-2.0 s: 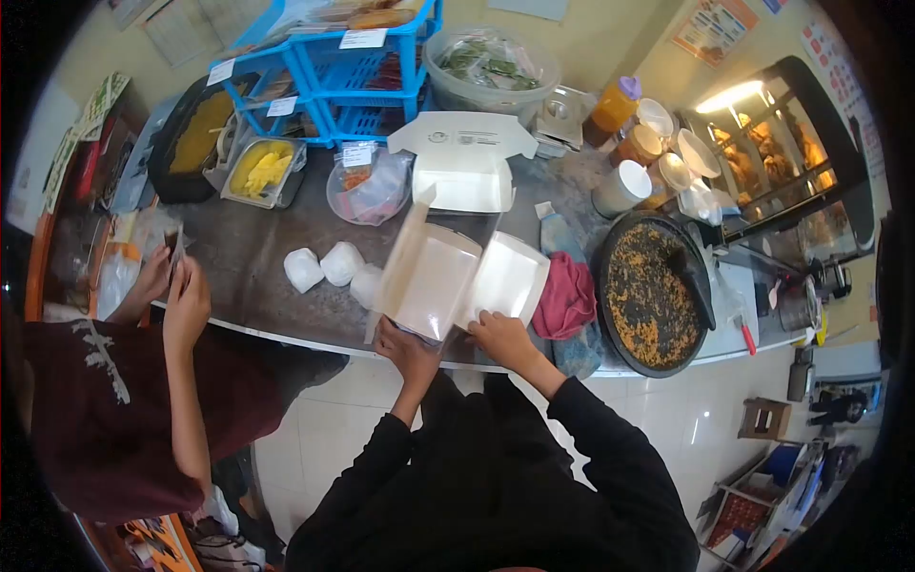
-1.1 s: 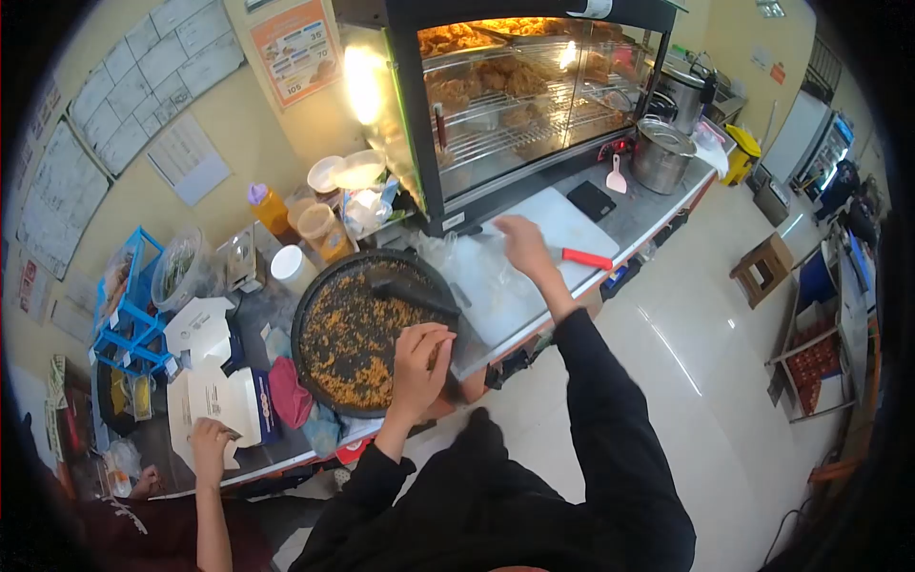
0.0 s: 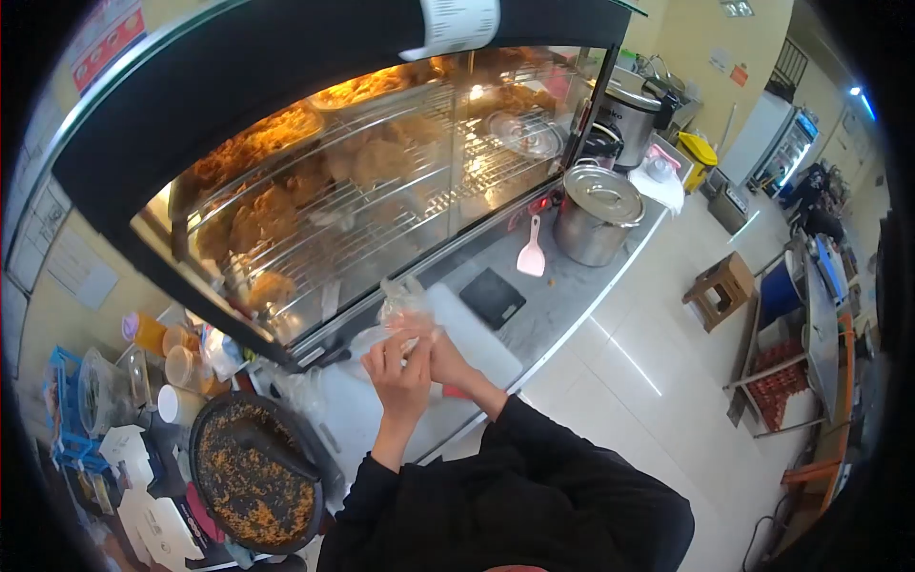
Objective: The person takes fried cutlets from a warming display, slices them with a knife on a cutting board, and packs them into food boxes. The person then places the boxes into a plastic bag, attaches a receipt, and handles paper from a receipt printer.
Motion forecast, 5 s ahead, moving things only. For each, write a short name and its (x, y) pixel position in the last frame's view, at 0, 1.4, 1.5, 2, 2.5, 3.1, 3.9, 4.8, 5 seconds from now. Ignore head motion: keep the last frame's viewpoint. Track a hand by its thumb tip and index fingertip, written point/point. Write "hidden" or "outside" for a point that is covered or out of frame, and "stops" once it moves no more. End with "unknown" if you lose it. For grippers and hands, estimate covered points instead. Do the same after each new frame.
sliding glass display door: (518, 132) (525, 138) (525, 139) (462, 162) (405, 172) stops
left hand: (424, 350)/(427, 342) (585, 235)/(586, 230) (556, 247)/(555, 242) (527, 162)/(510, 152) (523, 202)/(500, 186) (505, 271)/(479, 267) (515, 304)/(503, 293) (541, 312)/(526, 301) (548, 314)/(531, 303)
right hand: (402, 352)/(395, 325) (578, 113)/(591, 108) (577, 117)/(590, 109) (543, 137)/(542, 120) (558, 101)/(554, 85) (500, 42)/(497, 32) (506, 36)/(507, 26) (493, 55)/(492, 38) (503, 51)/(503, 34)

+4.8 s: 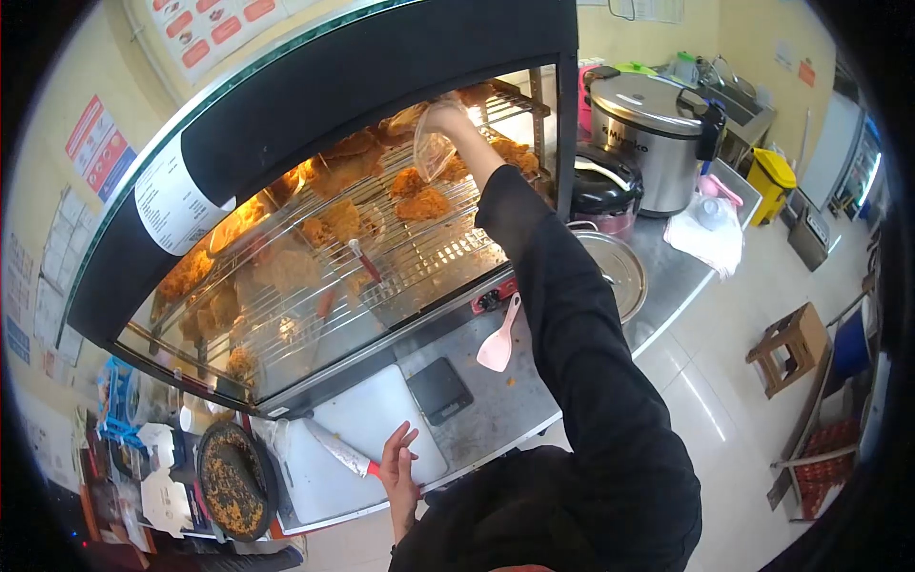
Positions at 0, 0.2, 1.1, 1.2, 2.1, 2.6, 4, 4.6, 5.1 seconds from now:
breaded fried cutlet: hidden hidden (485, 98) (478, 153) (269, 471) (303, 495) hidden hidden hidden
left hand: (402, 448)/(405, 428) (413, 451)/(410, 431) (401, 458)/(397, 439) (394, 466)/(390, 446) (296, 563)/(293, 556) (295, 538)/(294, 531) (340, 512)/(329, 501) (368, 471)/(358, 456) (375, 368)/(373, 348)
right hand: (409, 117)/(416, 90) (426, 105)/(435, 78) (474, 99)/(499, 73) (459, 157)/(479, 135) (269, 485)/(266, 478) (306, 507)/(295, 503) unknown

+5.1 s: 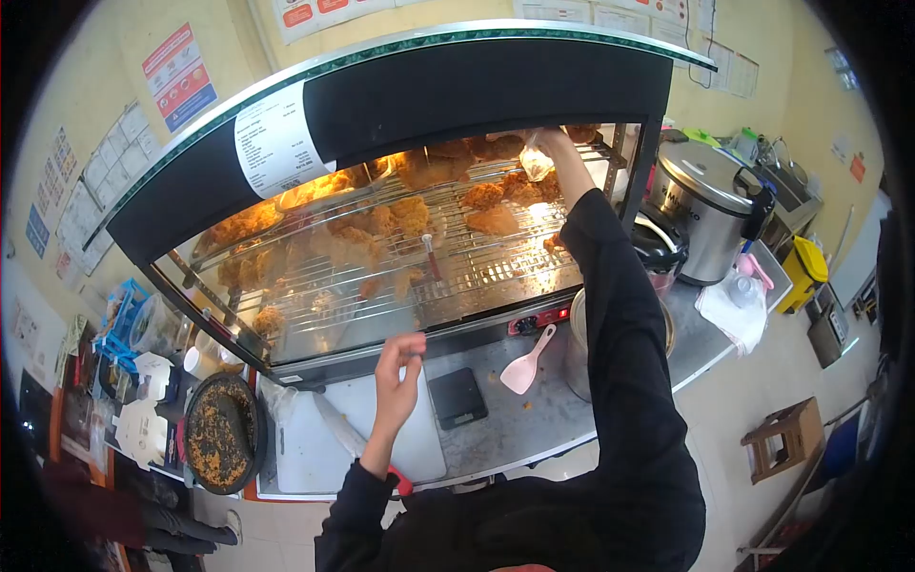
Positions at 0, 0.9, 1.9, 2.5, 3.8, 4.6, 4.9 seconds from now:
sliding glass display door: (355, 262) (355, 262) (370, 262) (489, 245) (406, 280) stops
breaded fried cutlet: hidden hidden (573, 198) (659, 346) (322, 464) (394, 434) (400, 434)
breaded fried cutlet: hidden hidden (564, 185) (635, 337) (310, 471) (334, 464) (334, 464)
breaded fried cutlet: hidden hidden (555, 160) (639, 294) (295, 450) stops
left hand: (415, 359)/(420, 340) (449, 298)/(426, 254) (449, 300)/(437, 251) (537, 293)/(551, 258) (291, 517)/(292, 509) (279, 500)/(283, 495) (275, 478)/(280, 473)

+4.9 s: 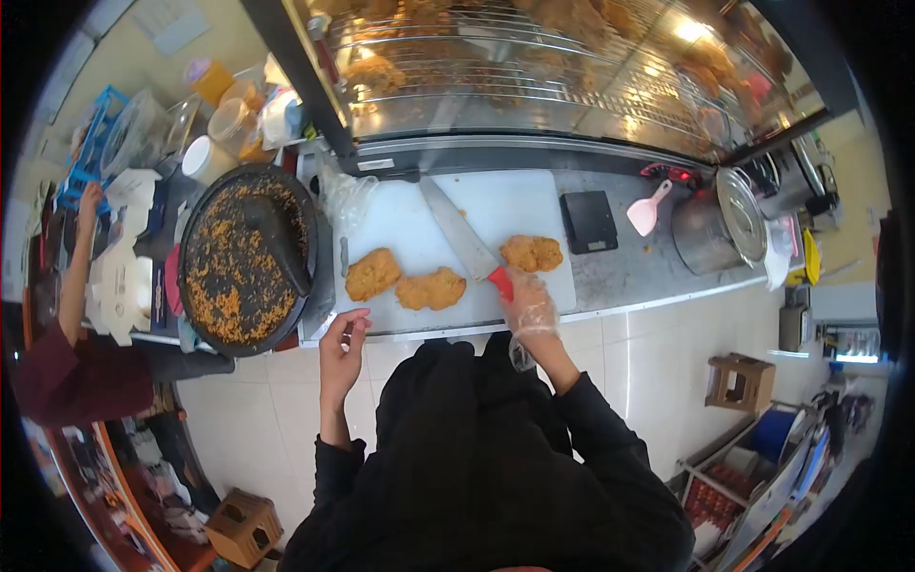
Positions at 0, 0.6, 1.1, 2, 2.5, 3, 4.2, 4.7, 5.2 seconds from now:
red-handled knife: (476, 255) (571, 270) (559, 264) (553, 266) (542, 268) (535, 268) (441, 284) (427, 279) (417, 273)
left hand: (362, 323)/(367, 312) (570, 198)/(577, 195) (587, 215)/(593, 206) (577, 219)/(579, 210) (568, 220)/(571, 207) (563, 214)/(564, 203) (474, 219)/(475, 206) (455, 213)/(456, 201) (444, 214)/(444, 202)
right hand: (504, 292)/(511, 271) (569, 318)/(577, 320) (561, 298)/(566, 313) (556, 312)/(566, 325) (547, 310)/(556, 324) (538, 311)/(551, 323) (446, 327)/(462, 339) (432, 322)/(450, 332) (419, 313)/(437, 325)

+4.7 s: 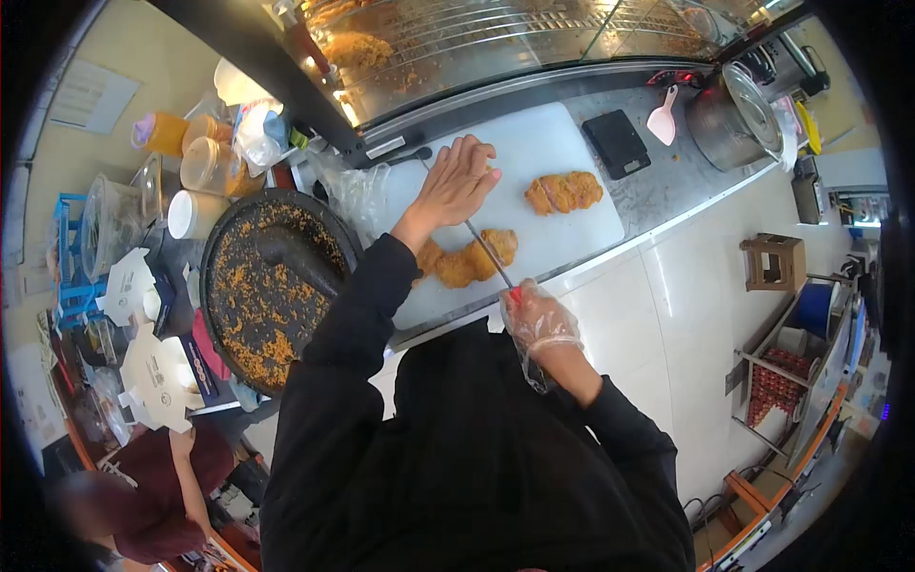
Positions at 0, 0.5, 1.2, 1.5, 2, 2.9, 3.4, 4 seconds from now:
red-handled knife: (488, 252) (473, 249) (446, 267) (444, 263) (439, 264) (435, 277) (482, 257) (473, 238)
left hand: (496, 174)/(490, 161) (481, 178)/(475, 165) (468, 198)/(464, 181) (468, 204)/(465, 188) (480, 208)/(479, 184) (464, 227)/(460, 209) (505, 197)/(502, 176) (493, 176)/(486, 163)
right hand: (507, 295)/(526, 299) (489, 289)/(509, 294) (454, 307)/(473, 313) (449, 301)/(466, 308) (442, 308)/(456, 305) (461, 326)/(480, 325) (509, 310)/(524, 308) (492, 280)/(509, 282)

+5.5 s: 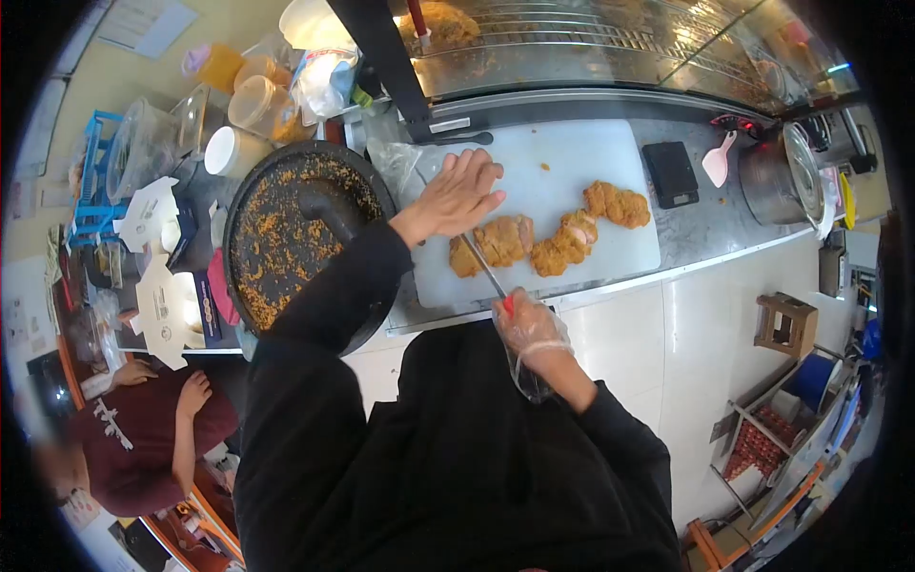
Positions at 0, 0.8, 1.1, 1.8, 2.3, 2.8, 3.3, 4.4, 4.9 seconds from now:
red-handled knife: (482, 262) (525, 180) (514, 160) stops
breaded fried cutlet: (563, 243) (563, 243) (563, 243) (563, 243) (563, 243) (563, 243) (563, 243) (136, 339) (177, 302)
breaded fried cutlet: (490, 245) (490, 245) (490, 245) (509, 177) (110, 368) (150, 356) hidden hidden hidden
left hand: (499, 196)/(495, 180) (447, 216)/(448, 182) (405, 339)/(401, 314) (358, 407)/(359, 400) (263, 432)/(264, 429) (264, 430)/(267, 424) (324, 375)/(332, 373) (289, 406)/(292, 401) (283, 425)/(283, 423)
right hand: (498, 304)/(515, 305) (559, 200)/(575, 192) (548, 158)/(552, 147) (492, 179)/(495, 159) (120, 370)/(117, 368) (144, 353)/(149, 346) (466, 246)/(497, 182) (148, 361)/(126, 332) (182, 301)/(159, 298)

